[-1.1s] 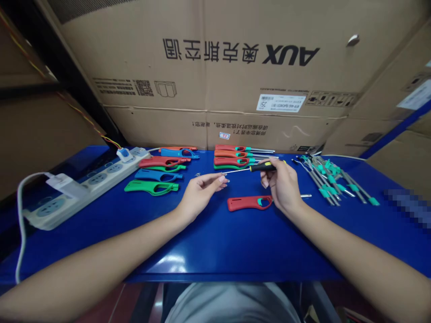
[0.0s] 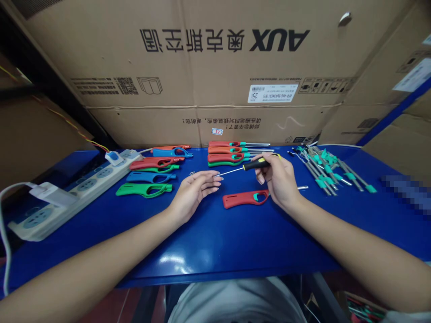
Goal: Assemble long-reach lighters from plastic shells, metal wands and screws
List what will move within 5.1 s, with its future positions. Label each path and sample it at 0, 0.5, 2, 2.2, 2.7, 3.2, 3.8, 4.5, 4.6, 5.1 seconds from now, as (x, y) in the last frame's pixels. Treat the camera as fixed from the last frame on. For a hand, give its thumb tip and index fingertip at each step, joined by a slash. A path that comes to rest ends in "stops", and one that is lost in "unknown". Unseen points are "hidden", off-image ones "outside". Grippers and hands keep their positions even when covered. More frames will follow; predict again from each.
black and yellow screwdriver: (249, 166) (251, 167) (254, 179) (251, 178) (253, 167) (249, 171) (249, 176) (251, 176) (251, 176) (240, 175)
small screw: (218, 176) (219, 179) (233, 224) (233, 225) (229, 193) (231, 198) hidden hidden hidden hidden
left hand: (215, 175)/(219, 174) (223, 182)/(221, 182) (240, 217)/(238, 222) (241, 217)/(238, 222) (236, 209)/(235, 187) (230, 207)/(237, 193) (233, 210)/(239, 194) (235, 212)/(240, 197) stops
right hand: (262, 153)/(255, 160) (265, 153)/(258, 160) (254, 176)/(243, 147) (246, 186)/(244, 151) (245, 175)/(254, 142) (240, 180)/(247, 149) (240, 188)/(246, 154) (241, 187)/(248, 154) (241, 187)/(247, 154) (241, 184)/(234, 150)

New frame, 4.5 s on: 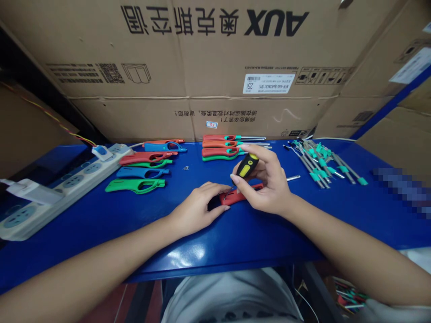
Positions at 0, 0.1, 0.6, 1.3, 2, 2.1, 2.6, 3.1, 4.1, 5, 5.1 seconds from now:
black and yellow screwdriver: (244, 170) (244, 170) (233, 169) (229, 171) (236, 170) (237, 168) (243, 175) (234, 172) (236, 172) (236, 171) (241, 169)
left hand: (229, 206)/(234, 192) (229, 206)/(234, 193) (229, 207)/(233, 194) (231, 208)/(230, 202) (235, 212)/(239, 196) (234, 210)/(238, 198) (231, 208)/(235, 199) (232, 208)/(233, 202) (234, 209)/(236, 199) stops
right hand: (235, 181)/(241, 147) (234, 182)/(240, 147) (234, 179)/(226, 143) (229, 171)/(219, 148) (243, 161)/(224, 149) (239, 162)/(225, 147) (231, 178)/(225, 159) (240, 168)/(217, 149) (238, 167)/(224, 152) (235, 167)/(223, 150) (228, 178)/(227, 159)

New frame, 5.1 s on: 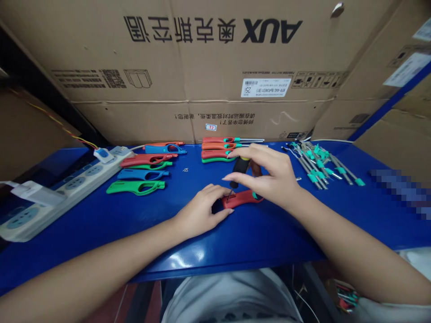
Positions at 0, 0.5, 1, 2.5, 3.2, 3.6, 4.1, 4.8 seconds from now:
black and yellow screwdriver: (238, 170) (231, 174) (235, 174) (233, 178) (311, 134) (298, 146) (280, 160) hidden
red long-reach lighter: (246, 196) (247, 197) (245, 198) (240, 203) (237, 200) (235, 153) (229, 136) (227, 136)
left hand: (233, 210)/(235, 200) (233, 210)/(235, 200) (233, 210)/(234, 199) (233, 210)/(238, 200) (216, 210)/(224, 196) (215, 157)/(220, 157) (213, 137)/(216, 136) (194, 133)/(194, 130)
right hand: (226, 179)/(225, 161) (235, 167)/(216, 154) (226, 181)/(220, 164) (224, 178)/(217, 166) (294, 128)/(301, 132) (288, 146)/(289, 145) (276, 164)/(271, 160) (275, 157)/(271, 156)

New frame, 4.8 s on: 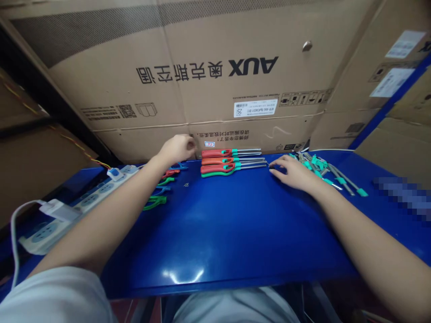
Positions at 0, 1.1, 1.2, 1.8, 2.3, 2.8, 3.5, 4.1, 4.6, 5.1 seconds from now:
blue lighter shell half: (178, 166) (200, 155) (220, 169) (225, 201) (217, 198) (227, 192) (223, 197) (228, 198) (224, 194) (223, 192)
blue lighter shell half: hidden (201, 159) (221, 172) (225, 207) (218, 204) (229, 202) (232, 218) (232, 214) (229, 206) (225, 205)
left hand: (194, 151)/(194, 148) (193, 154)/(195, 153) (210, 168)/(210, 169) (231, 220)/(233, 196) (213, 212)/(218, 193) (215, 207)/(220, 187) (219, 205)/(219, 191) (226, 225)/(228, 211) (219, 213)/(220, 204) (218, 212)/(220, 202)
right hand: (271, 170)/(268, 169) (250, 173)/(249, 174) (243, 184)/(239, 171) (242, 206)/(235, 199) (234, 202)/(227, 198) (243, 182)/(245, 185) (242, 208)/(248, 207) (246, 207)/(241, 200) (246, 192)/(242, 190) (303, 174)/(308, 172)

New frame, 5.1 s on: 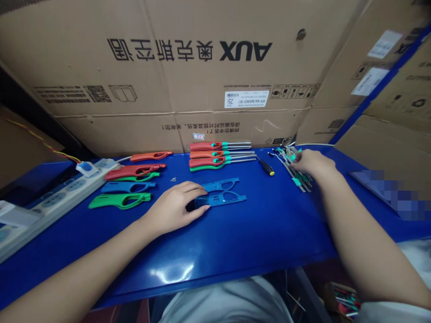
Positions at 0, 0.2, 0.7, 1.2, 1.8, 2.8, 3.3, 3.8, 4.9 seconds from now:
metal wand with wires: hidden hidden hidden hidden (299, 147) hidden hidden (288, 153) (280, 145)
left hand: (208, 207)/(209, 197) (211, 207)/(216, 199) (202, 205)/(207, 200) (201, 206)/(207, 200) (200, 206)/(206, 200) (200, 206)/(205, 199) (200, 206)/(205, 199) (200, 206)/(205, 199) (269, 139)/(266, 135)
right hand: (290, 168)/(295, 166) (287, 171)/(292, 168) (292, 155)/(295, 156) (297, 153)/(299, 153) (294, 147)/(296, 148) unknown

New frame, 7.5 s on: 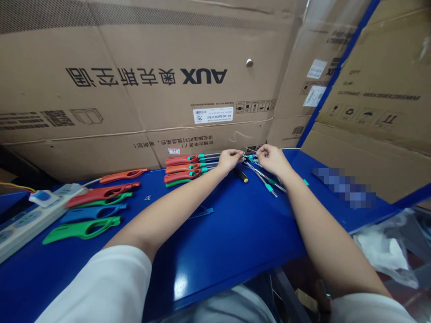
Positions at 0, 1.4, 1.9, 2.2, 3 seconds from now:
metal wand with wires: (252, 152) (208, 213) (208, 210) stops
left hand: (246, 148)/(244, 147) (182, 216)/(187, 214) (181, 212)/(186, 210) (181, 212)/(187, 211) (183, 214)/(188, 214)
right hand: (258, 156)/(257, 156) (210, 217)/(211, 209) (211, 213)/(209, 211) (213, 212)/(214, 211) (214, 209)/(214, 210)

